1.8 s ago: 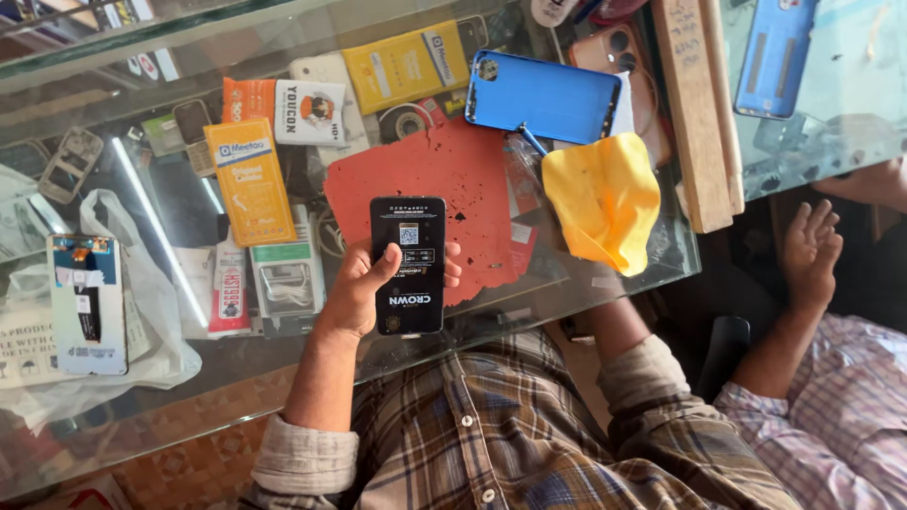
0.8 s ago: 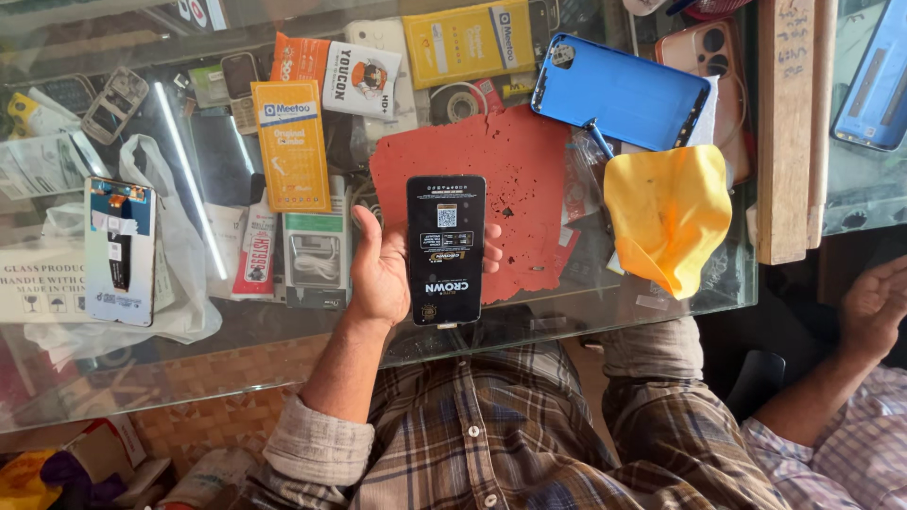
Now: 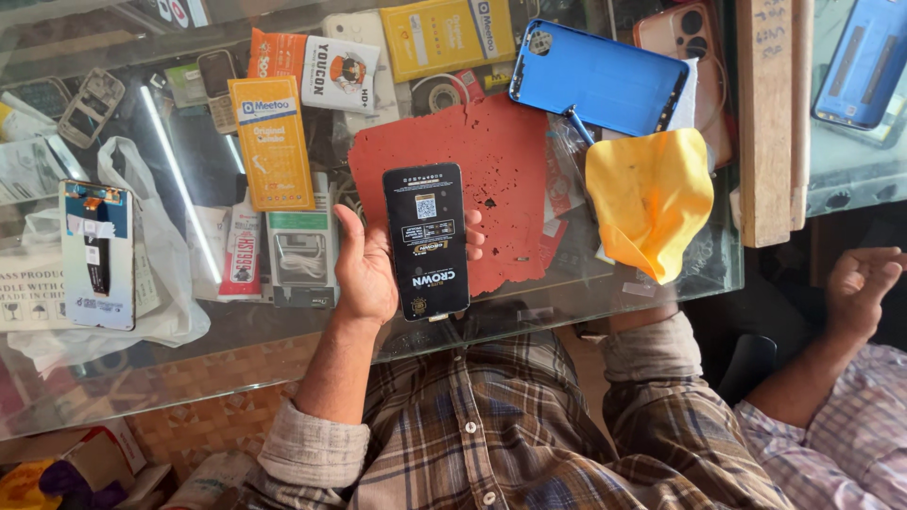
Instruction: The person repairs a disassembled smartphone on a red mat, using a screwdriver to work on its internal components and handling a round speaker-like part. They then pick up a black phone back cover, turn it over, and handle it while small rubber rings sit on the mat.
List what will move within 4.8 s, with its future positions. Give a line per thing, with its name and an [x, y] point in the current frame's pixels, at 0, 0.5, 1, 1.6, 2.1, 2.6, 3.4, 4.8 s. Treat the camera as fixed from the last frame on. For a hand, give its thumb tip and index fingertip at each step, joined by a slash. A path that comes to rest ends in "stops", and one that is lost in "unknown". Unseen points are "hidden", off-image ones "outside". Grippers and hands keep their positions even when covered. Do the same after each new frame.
black phone with CROWN screen film: [427, 241] [427, 247] [420, 252] [410, 280] [396, 263] [391, 264] [315, 284] [392, 306]
bunch of green rubber bands: hidden hidden hidden [533, 248] [480, 214] stops
single green rubber band: hidden hidden hidden hidden [536, 259] [539, 219] [471, 270] [463, 273]
left hand: [331, 204]/[451, 194] [333, 208]/[450, 200] [343, 208]/[442, 197] [344, 222]/[448, 231] [337, 208]/[434, 220] [329, 209]/[430, 216] [254, 220]/[356, 254] [385, 295]/[431, 273]
right hand: [601, 159]/[622, 131] [600, 165]/[621, 138] [545, 309]/[545, 300] [535, 256]/[534, 234] [545, 209]/[532, 184] [519, 211]/[526, 205] [736, 260]/[682, 277] [613, 230]/[602, 225]

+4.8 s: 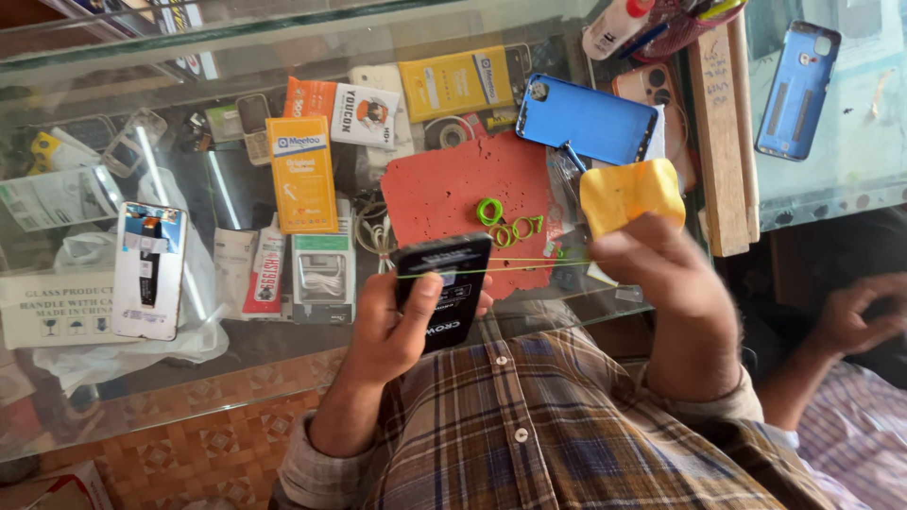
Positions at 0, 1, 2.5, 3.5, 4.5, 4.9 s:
black phone with CROWN screen film: [442, 292] [487, 320] [446, 302] [454, 303] [458, 301] [459, 296]
single green rubber band: [493, 269] [505, 298] [486, 364] [491, 364] [492, 362] [496, 354]
left hand: [440, 280]/[471, 267] [481, 296]/[495, 310] [460, 286]/[431, 256] [471, 286]/[444, 256] [471, 282]/[452, 255] [453, 279]/[455, 252]
right hand: [612, 231]/[602, 229] [529, 304]/[507, 276] [519, 311]/[514, 287] [524, 318]/[519, 296] [531, 315]/[511, 273] [529, 299]/[504, 258]

